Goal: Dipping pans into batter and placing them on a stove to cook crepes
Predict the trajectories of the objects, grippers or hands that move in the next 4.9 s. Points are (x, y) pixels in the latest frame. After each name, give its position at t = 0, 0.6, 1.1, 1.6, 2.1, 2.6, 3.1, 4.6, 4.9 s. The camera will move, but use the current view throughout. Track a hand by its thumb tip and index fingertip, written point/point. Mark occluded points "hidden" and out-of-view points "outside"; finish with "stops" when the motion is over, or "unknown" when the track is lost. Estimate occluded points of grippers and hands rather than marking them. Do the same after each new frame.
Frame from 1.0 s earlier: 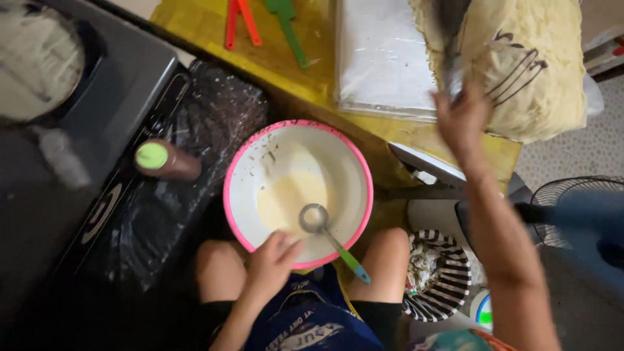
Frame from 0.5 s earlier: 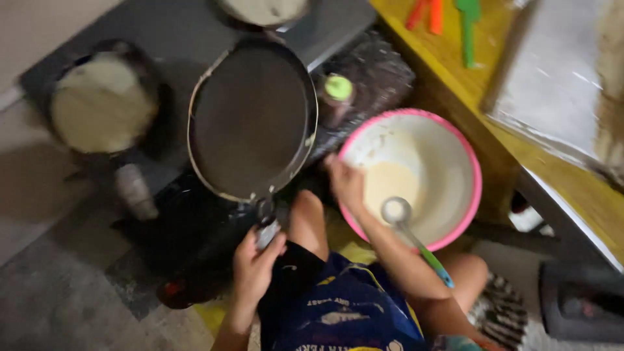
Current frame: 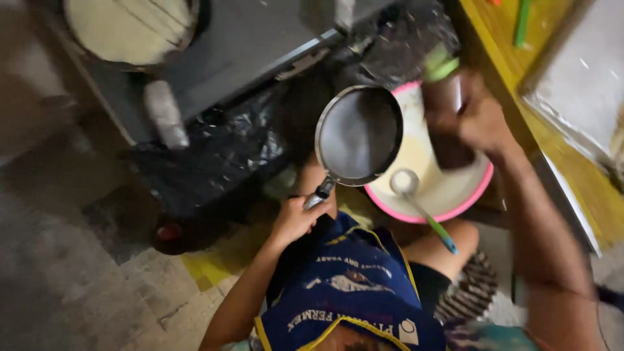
black frying pan: (359, 136) (420, 169) (269, 65) (359, 88) (525, 208) (452, 162) (459, 157) (410, 137) (413, 135)
chocolate squeeze bottle with green cap: (448, 112) (481, 212) (401, 83) (386, 72) (371, 61) stops
metal ladle with green handle: (423, 210) (423, 210) (423, 210) (423, 210) (423, 210) (423, 210) (423, 210) (422, 185) (413, 187)
left hand: (329, 207)/(317, 218) (369, 220)/(356, 228) (296, 190)/(284, 203) (340, 203)/(325, 214) (443, 274)/(419, 273) (396, 234)/(371, 234) (398, 232)/(372, 234) (363, 203)/(339, 207) (355, 193)/(333, 190)
right hand: (443, 126)/(450, 86) (463, 219)/(488, 204) (376, 94)/(416, 59) (403, 133)/(408, 135) (498, 251)/(500, 256) (500, 257)/(498, 266) (533, 235)/(536, 245) (435, 204)/(437, 202) (435, 217)/(440, 213)

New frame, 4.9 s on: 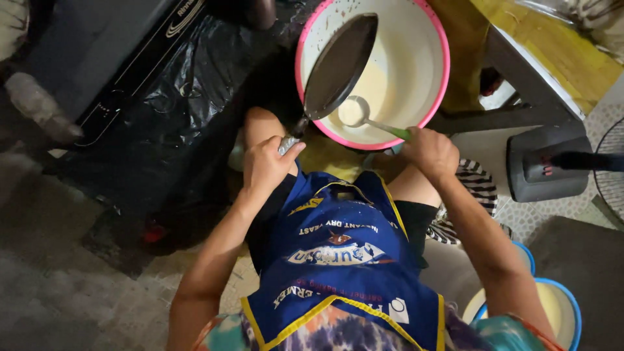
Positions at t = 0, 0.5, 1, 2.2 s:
black frying pan: (340, 66) (355, 75) (338, 44) (393, 97)
metal ladle with green handle: (378, 125) (423, 114) (428, 57) (430, 100)
left hand: (302, 148)/(280, 152) (318, 125)/(308, 139) (314, 97)/(309, 118) (359, 143)/(343, 151)
right hand: (406, 148)/(411, 142) (472, 147)/(476, 127) (472, 111)/(475, 76) (461, 152)/(465, 130)

